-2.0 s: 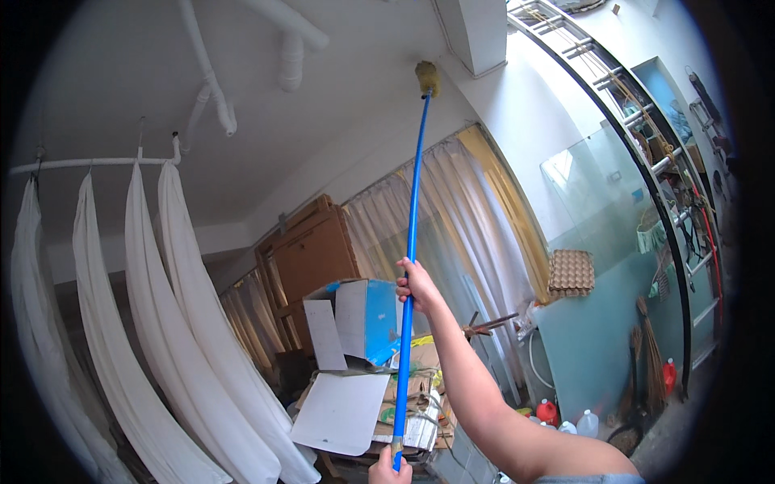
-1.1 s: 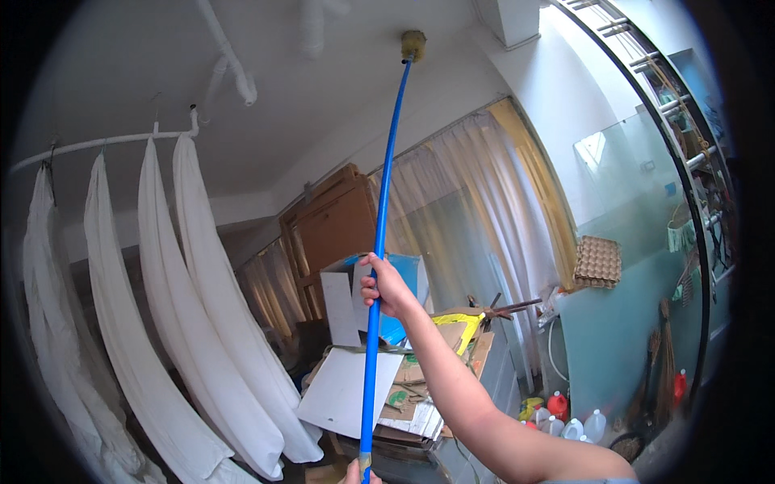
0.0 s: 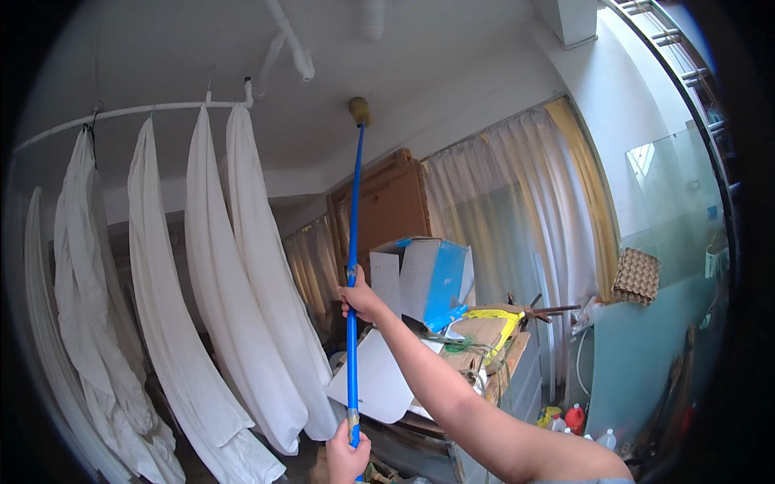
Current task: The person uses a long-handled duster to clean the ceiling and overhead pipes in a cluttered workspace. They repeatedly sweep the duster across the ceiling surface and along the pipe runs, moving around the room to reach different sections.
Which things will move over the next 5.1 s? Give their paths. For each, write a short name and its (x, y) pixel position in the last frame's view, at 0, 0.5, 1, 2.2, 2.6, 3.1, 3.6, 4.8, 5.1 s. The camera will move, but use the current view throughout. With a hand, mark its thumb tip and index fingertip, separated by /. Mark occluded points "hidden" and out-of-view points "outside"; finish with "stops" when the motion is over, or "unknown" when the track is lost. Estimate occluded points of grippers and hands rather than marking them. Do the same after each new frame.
blue long-handled duster with yellow head: (352, 264) (331, 272) (319, 281) (467, 277) (447, 281) (441, 272) (511, 254) (557, 227) (558, 224)
left hand: (365, 438)/(356, 422) (355, 452)/(345, 437) (343, 476)/(332, 457) (427, 463)/(421, 441) (433, 459)/(426, 437) (423, 451)/(417, 430) (469, 437)/(470, 416) (495, 433)/(495, 417) (500, 431)/(499, 415)
right hand: (338, 290)/(356, 264) (318, 307)/(336, 276) (303, 318)/(326, 288) (443, 308)/(464, 287) (432, 311)/(449, 286) (427, 298)/(442, 273) (493, 273)/(511, 249) (537, 254)/(559, 224) (543, 254)/(561, 222)

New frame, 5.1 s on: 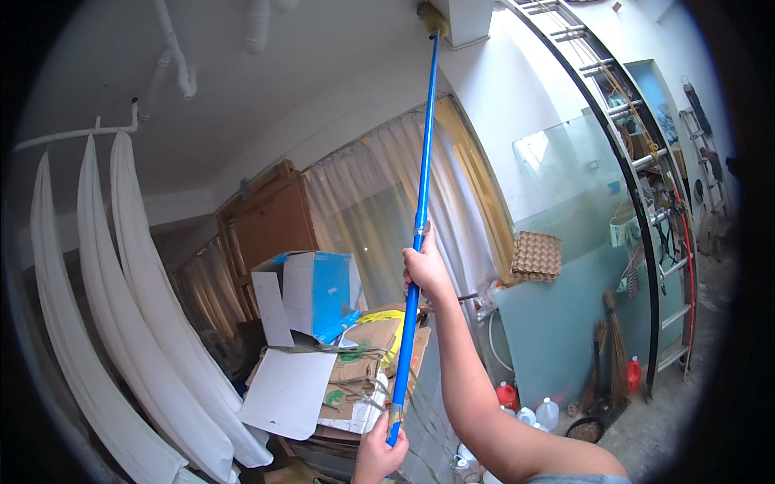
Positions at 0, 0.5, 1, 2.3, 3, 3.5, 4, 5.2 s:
blue long-handled duster with yellow head: (420, 225) (434, 270) (390, 240) (212, 339) (176, 349) (189, 337) (177, 333) (183, 356)
left hand: (403, 434)/(399, 419) (414, 456)/(408, 434) (393, 437)/(382, 421) outside outside (227, 464)/(216, 443) (231, 461)/(217, 440) outside
right hand: (409, 256)/(428, 222) (420, 296)/(439, 272) (374, 263)/(396, 241) (210, 375)/(223, 355) (179, 367)/(192, 342) (183, 358)/(201, 336) (175, 359)/(185, 337) (178, 362)/(180, 366)

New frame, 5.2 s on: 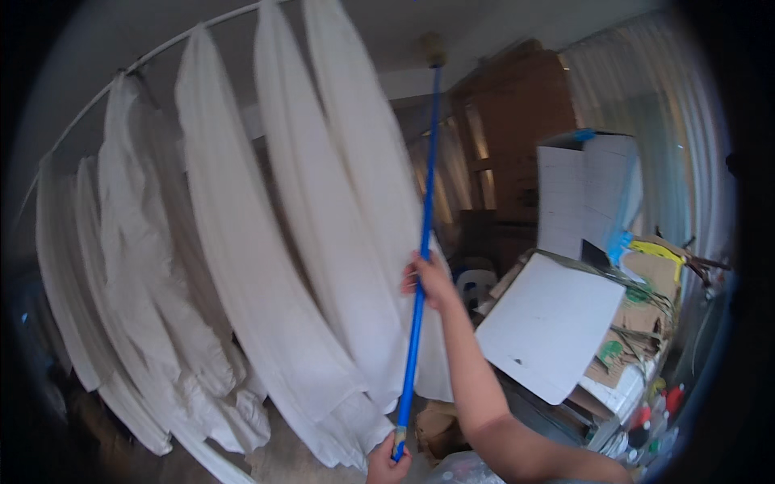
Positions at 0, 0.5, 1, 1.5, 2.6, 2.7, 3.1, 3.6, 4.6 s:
blue long-handled duster with yellow head: (425, 246) (411, 329) (344, 408) (243, 392) (48, 346) (39, 327) (36, 298) (135, 231) hidden
left hand: (403, 450)/(399, 429) outside outside outside unknown
right hand: (413, 253)/(413, 258) (405, 238)/(406, 247) (232, 306)/(266, 270) (146, 338)/(155, 344) unknown

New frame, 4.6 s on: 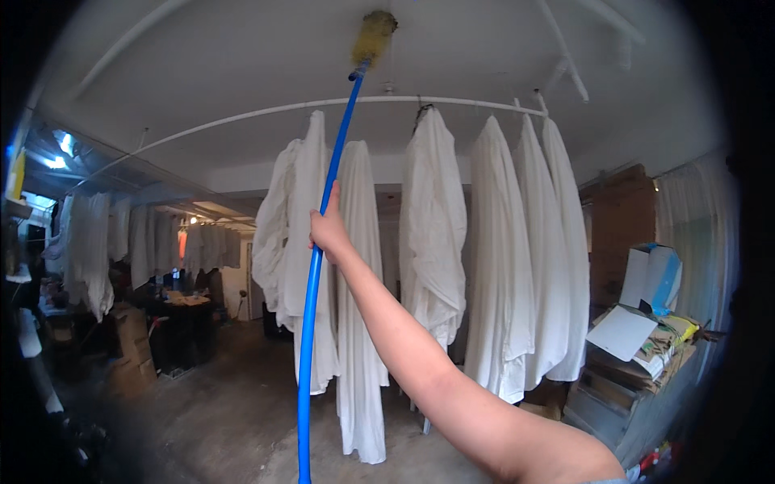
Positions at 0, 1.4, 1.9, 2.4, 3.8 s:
blue long-handled duster with yellow head: (317, 254) (251, 292) (212, 297) (197, 311) (220, 305)
left hand: outside (273, 479)/outside (264, 472)/(263, 475) (243, 454)/(244, 461) (215, 461)/(211, 463)
right hand: (316, 211)/(341, 181) (240, 274)/(261, 245) (204, 311)/(216, 280) (196, 333)/(194, 331) (207, 333)/(206, 339)

